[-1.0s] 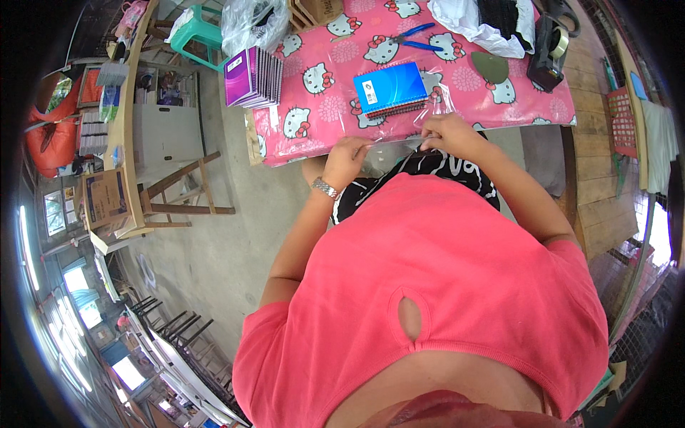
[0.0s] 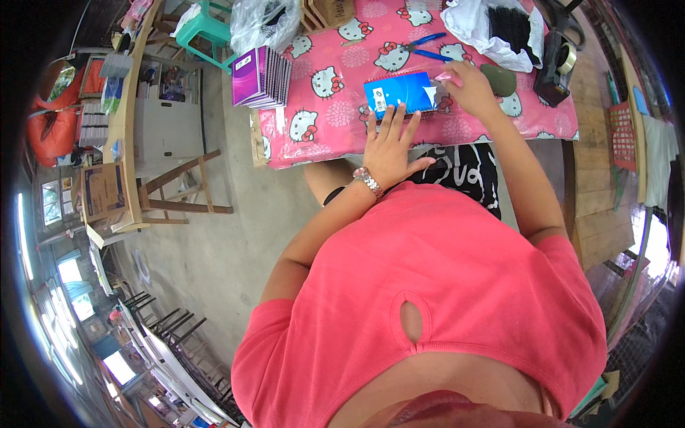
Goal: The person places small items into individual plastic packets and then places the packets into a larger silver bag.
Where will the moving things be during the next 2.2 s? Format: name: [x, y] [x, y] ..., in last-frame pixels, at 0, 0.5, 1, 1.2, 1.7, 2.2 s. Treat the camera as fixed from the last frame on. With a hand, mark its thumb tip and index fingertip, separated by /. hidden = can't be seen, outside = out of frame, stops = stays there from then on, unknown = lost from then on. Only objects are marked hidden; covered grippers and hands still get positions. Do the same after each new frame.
clear plastic wrapping sheet: [409, 94] [400, 90] [398, 80] [396, 80] [378, 75] [384, 90]
left hand: [431, 159]/[418, 114] [435, 152]/[412, 108] [430, 144]/[413, 109] [415, 124]/[410, 106] [392, 105]/[401, 96] [360, 99]/[361, 83]
right hand: [439, 80]/[439, 69] [395, 70]/[396, 67] [401, 48]/[399, 44] [399, 55]/[396, 53] [399, 69]/[397, 65] [404, 95]/[401, 84]

